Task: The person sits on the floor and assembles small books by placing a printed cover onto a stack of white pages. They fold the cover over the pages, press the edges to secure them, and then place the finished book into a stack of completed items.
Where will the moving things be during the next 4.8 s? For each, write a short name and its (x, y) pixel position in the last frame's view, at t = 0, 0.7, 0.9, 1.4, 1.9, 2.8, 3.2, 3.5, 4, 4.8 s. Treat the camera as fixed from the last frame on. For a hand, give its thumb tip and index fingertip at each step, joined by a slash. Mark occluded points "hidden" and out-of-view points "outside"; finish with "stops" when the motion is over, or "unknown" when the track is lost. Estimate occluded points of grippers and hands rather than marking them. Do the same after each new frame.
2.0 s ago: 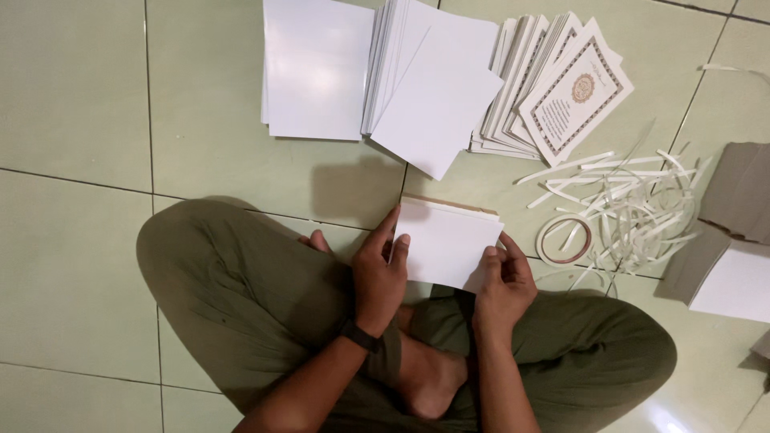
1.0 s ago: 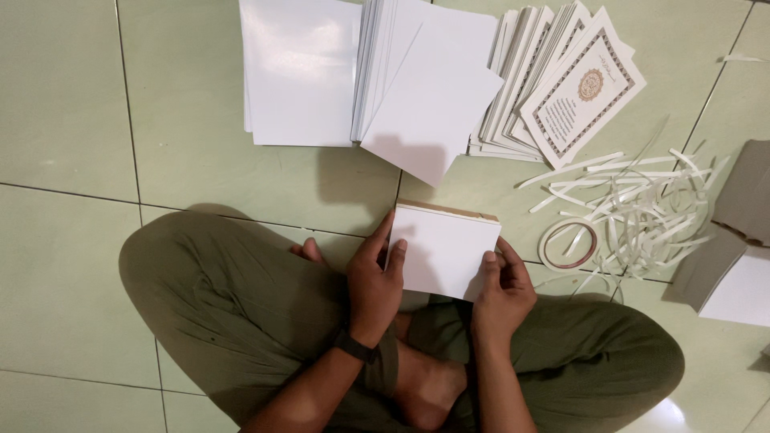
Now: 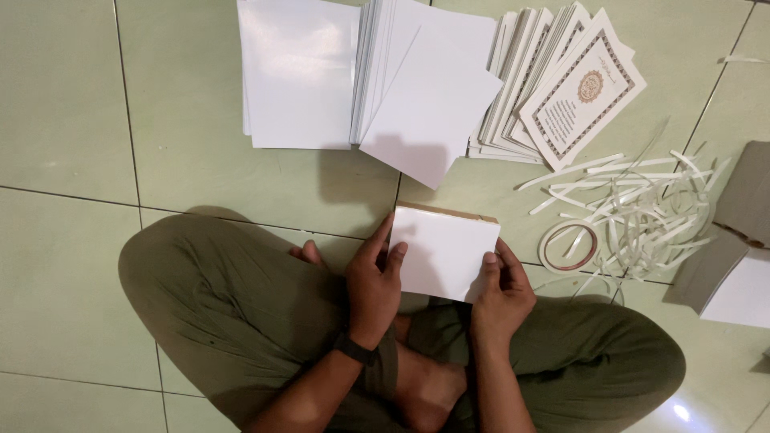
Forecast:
book block with glued spine: (445, 248) (445, 248) (445, 248) (445, 248) (445, 248) (445, 248) (444, 248) (441, 249) (441, 250) (436, 261)
left hand: (400, 244)/(391, 215) (399, 244)/(391, 214) (399, 247)/(391, 216) (399, 244)/(391, 215) (400, 245)/(391, 214) (400, 242)/(391, 215) (399, 243)/(391, 215) (399, 245)/(391, 214) (397, 251)/(389, 215) (432, 233)/(413, 211)
right hand: (491, 255)/(500, 242) (493, 257)/(501, 243) (494, 257)/(502, 244) (493, 256)/(501, 241) (493, 255)/(500, 241) (493, 255)/(501, 242) (492, 253)/(500, 241) (490, 254)/(500, 242) (492, 258)/(501, 244) (448, 237)/(504, 226)

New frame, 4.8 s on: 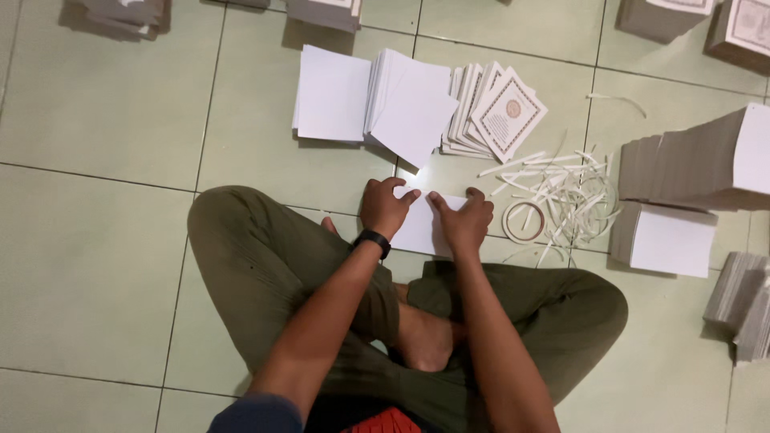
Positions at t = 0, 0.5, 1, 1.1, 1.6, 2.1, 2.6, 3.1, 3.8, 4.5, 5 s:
white folded cover sheet: (423, 225) (422, 221) (425, 221) (426, 222) (426, 225) (433, 242) (477, 365) (488, 431) (597, 383) (747, 262) (713, 233)
book block with glued spine: (423, 225) (423, 223) (426, 223) (426, 224) (427, 223) (433, 233) (472, 325) (480, 371) (560, 360) (720, 268) (689, 244)
left hand: (419, 195)/(405, 185) (411, 190)/(405, 187) (399, 190)/(398, 183) (397, 189)/(396, 183) (394, 204)/(386, 198) (398, 224)/(376, 204) (456, 335)/(460, 316) (464, 384)/(460, 365) (513, 343)/(527, 337) (719, 234)/(710, 228) (682, 232)/(651, 204)
right hand: (430, 194)/(469, 193) (436, 190)/(458, 199) (459, 195)/(473, 199) (462, 194)/(474, 200) (469, 218)/(478, 213) (468, 239)/(485, 219) (502, 338)/(532, 310) (501, 385)/(503, 367) (621, 376)/(618, 354) (749, 285)/(735, 283) (708, 264)/(713, 282)

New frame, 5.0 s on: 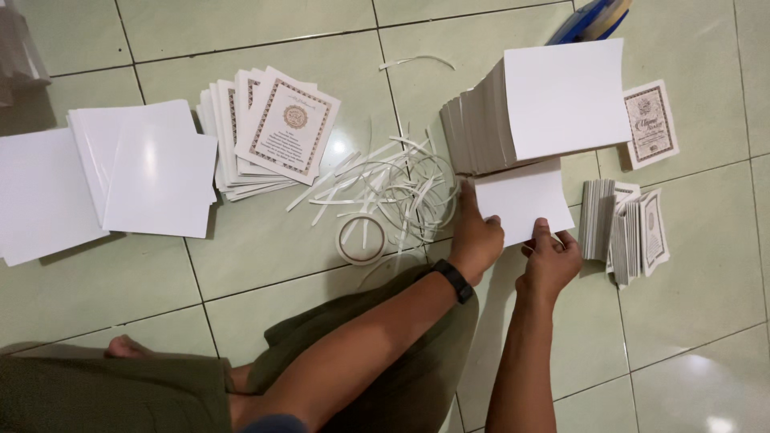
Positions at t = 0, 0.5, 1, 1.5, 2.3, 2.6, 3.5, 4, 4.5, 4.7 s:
white folded cover sheet: (523, 202) (526, 198) (541, 198) (558, 197) (556, 211) (556, 210) (509, 213) stops
book block with glued spine: (522, 204) (524, 200) (536, 201) (547, 221) (547, 221) (547, 221) hidden hidden hidden hidden
left hand: (491, 214)/(462, 183) (500, 221)/(465, 188) (523, 250)/(529, 209) (528, 207)/(539, 195) (550, 198)/(556, 182) (555, 200)/(562, 189) (207, 337)/(194, 328) (180, 317)/(192, 318) (173, 310)/(188, 313) (160, 324)/(172, 323)
right hand: (545, 221)/(559, 232) (536, 230)/(550, 226) (557, 240)/(578, 226) (552, 251)/(584, 227) (539, 252)/(556, 235) (535, 254)/(551, 236) (225, 237)/(233, 210) outside outside outside

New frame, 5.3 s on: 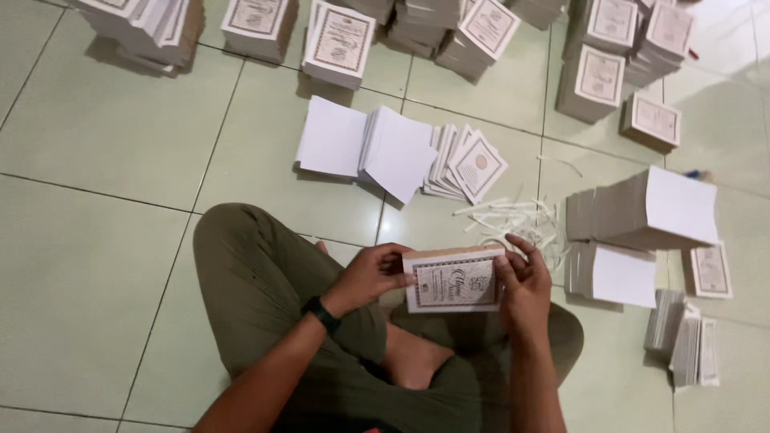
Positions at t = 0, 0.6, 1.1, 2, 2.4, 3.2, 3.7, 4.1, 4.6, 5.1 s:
printed book block with glued spine: (455, 280) (438, 330) (437, 283) (440, 336) (441, 340) (464, 374) (463, 377) (452, 355) (461, 320) (464, 322)
left hand: (418, 279)/(417, 253) (433, 314)/(430, 286) (466, 341)/(462, 313) (445, 319)/(448, 302) (456, 326)/(434, 333) (464, 361)/(442, 358) (463, 354)/(435, 357) (459, 337)/(436, 340) (465, 331)/(455, 292) (470, 335)/(459, 306)
right hand: (499, 259)/(511, 236) (454, 303)/(452, 295) (454, 328)/(463, 293) (472, 310)/(469, 302) (466, 309)/(466, 306) (482, 347)/(485, 334) (470, 334)/(479, 328) (483, 322)/(488, 312) (481, 322)/(486, 320) (491, 322)/(493, 326)

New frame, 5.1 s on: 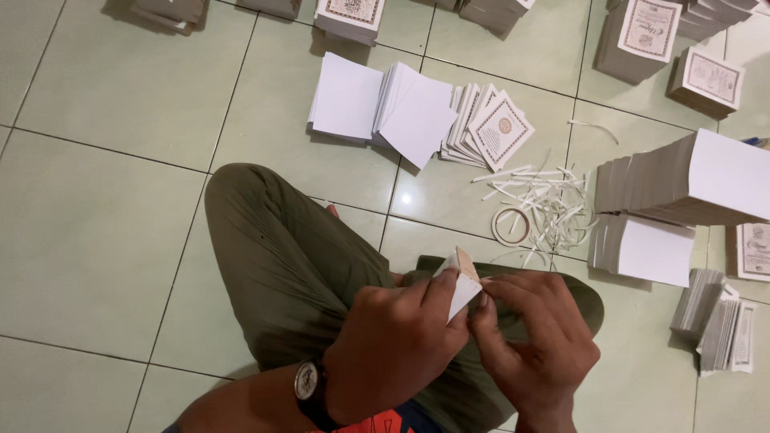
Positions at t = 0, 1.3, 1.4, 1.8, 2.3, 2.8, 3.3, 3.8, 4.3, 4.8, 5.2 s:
printed book block with glued spine: (457, 286) (462, 305) (460, 303) (419, 253) (420, 220) stops
white tape backing strip: hidden (496, 282) (520, 281) (675, 253) hidden hidden hidden hidden hidden hidden hidden
white folded cover sheet with gold print inside: (345, 96) (345, 96) (345, 96) (345, 96) (345, 96) (345, 96) (335, 88) (321, 96) (380, 245) (455, 250) (480, 265)
left hand: (466, 300)/(454, 270) (454, 297)/(451, 284) (444, 286)/(457, 262) (387, 216)/(398, 206) (401, 195)/(397, 190) (393, 212)/(385, 195) (380, 192)/(377, 191) (354, 180)/(351, 161) (371, 226)/(378, 210) (388, 235)/(382, 234) (411, 261)/(401, 265)
right hand: (487, 288)/(488, 291) (527, 279)/(525, 281) (561, 282)/(561, 278) (680, 279)/(692, 279) (542, 227)/(537, 220) (447, 215)/(461, 204) (352, 143)/(346, 113) (338, 127)/(353, 123) (399, 227)/(424, 219) (586, 309)/(591, 256) (524, 355)/(532, 291)

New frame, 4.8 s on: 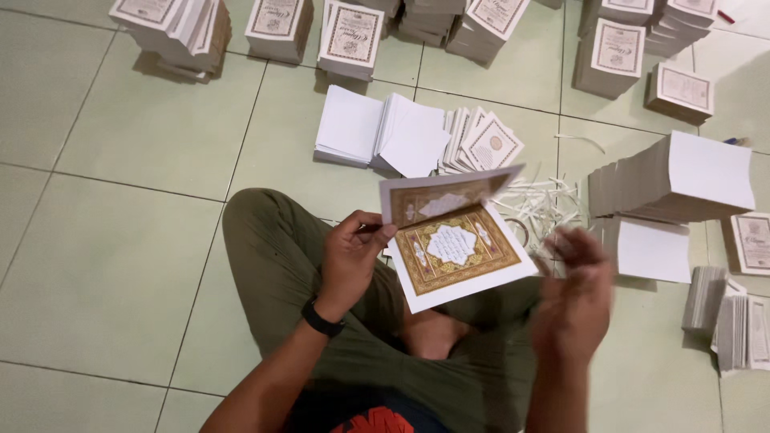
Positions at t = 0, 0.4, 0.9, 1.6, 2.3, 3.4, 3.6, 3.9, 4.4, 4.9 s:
white folded cover sheet with gold print inside: (452, 235) (475, 244) (452, 275) (429, 226) (425, 212) (425, 204) stops
left hand: (393, 230)/(387, 230) (415, 252)/(406, 257) (401, 252)/(430, 245) (404, 214)/(398, 197) (394, 220)/(389, 213) (392, 214)/(389, 210) stops
right hand: (572, 276)/(575, 235) (522, 322)/(528, 274) (470, 318)/(451, 280) (460, 238)/(468, 229) (454, 230)/(460, 227) stops

